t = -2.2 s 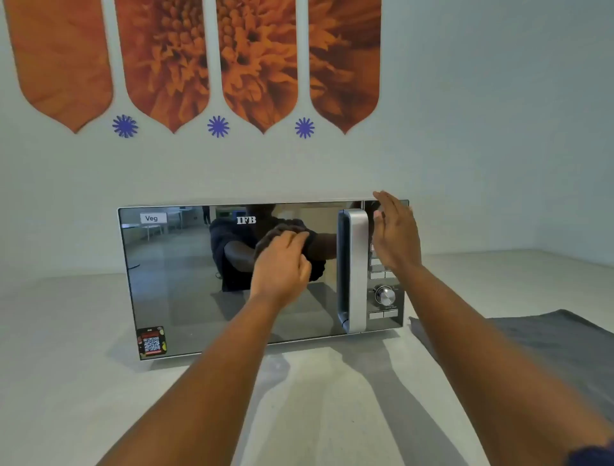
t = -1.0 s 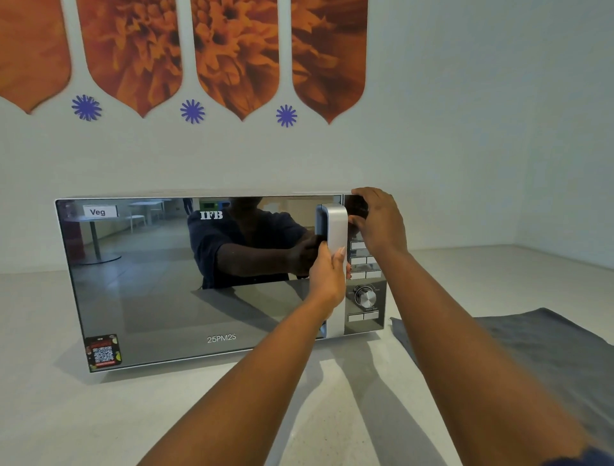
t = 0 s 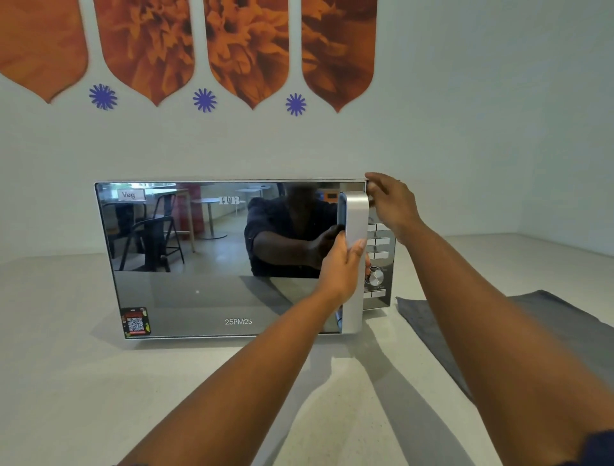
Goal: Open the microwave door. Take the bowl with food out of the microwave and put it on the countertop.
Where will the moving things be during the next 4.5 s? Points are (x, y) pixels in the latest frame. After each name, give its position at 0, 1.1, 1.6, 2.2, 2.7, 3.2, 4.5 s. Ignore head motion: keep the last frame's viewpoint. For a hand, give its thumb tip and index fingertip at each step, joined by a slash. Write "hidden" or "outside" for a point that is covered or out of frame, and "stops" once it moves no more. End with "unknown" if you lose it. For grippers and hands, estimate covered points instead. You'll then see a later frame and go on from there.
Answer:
mirrored microwave door: (232, 259) (230, 293) (225, 320) outside outside outside (25, 308)
left hand: (365, 238)/(356, 232) (339, 154)/(347, 181) (259, 110)/(292, 180) outside outside (33, 109)/outside (195, 269)/(202, 266)
right hand: (371, 181)/(366, 173) (365, 174)/(352, 185) (323, 158)/(292, 181) outside outside (71, 195)/(42, 172) (249, 259)/(246, 248)

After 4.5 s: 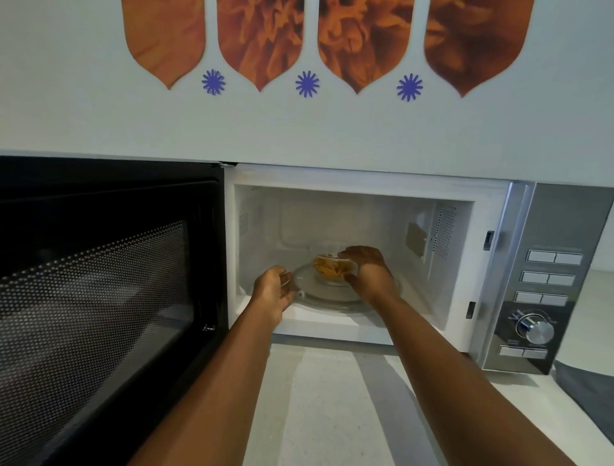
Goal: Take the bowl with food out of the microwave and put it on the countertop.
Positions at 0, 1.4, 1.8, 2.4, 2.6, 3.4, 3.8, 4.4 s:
glass bowl of orange food: (333, 266) (340, 277) (366, 275) (459, 289) (528, 298) outside outside outside
left hand: (284, 270)/(291, 268) (326, 255)/(334, 260) (337, 252)/(354, 263) (398, 258)/(430, 269) (452, 262)/(465, 269) outside outside outside
right hand: (344, 268)/(341, 253) (353, 282)/(347, 261) (403, 243)/(382, 251) (505, 262)/(472, 251) (581, 269)/(536, 259) outside outside outside

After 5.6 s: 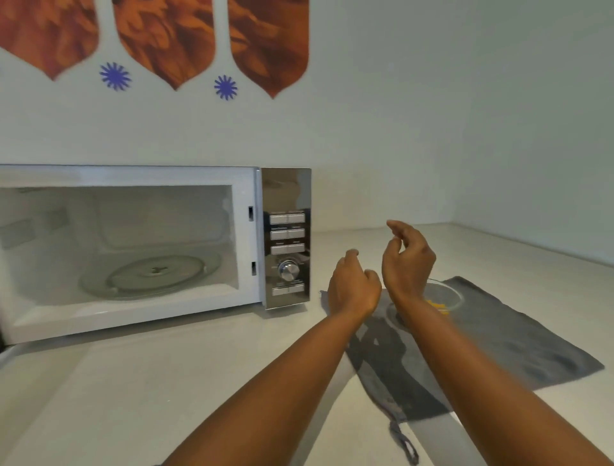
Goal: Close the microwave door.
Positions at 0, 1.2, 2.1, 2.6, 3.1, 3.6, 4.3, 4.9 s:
mirrored microwave door: hidden outside outside outside outside (15, 353) (103, 280) (114, 260)
left hand: (365, 267)/(355, 248) outside outside outside outside (35, 142)/(27, 157) (148, 161)/(148, 163) (181, 183)/(172, 152)
right hand: (400, 239)/(390, 220) outside outside outside outside outside/(48, 179) (207, 176)/(201, 161) (225, 171)/(242, 161)

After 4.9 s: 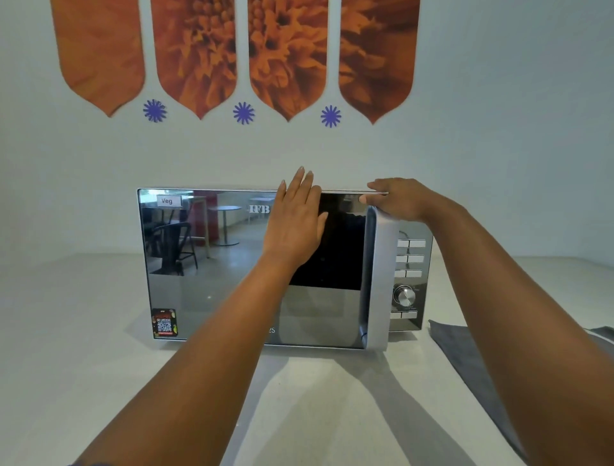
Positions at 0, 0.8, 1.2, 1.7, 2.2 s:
right hand: (360, 196)/(369, 187) (356, 194)/(363, 198) (357, 193)/(362, 186) (356, 193)/(364, 189) (355, 195)/(366, 184)

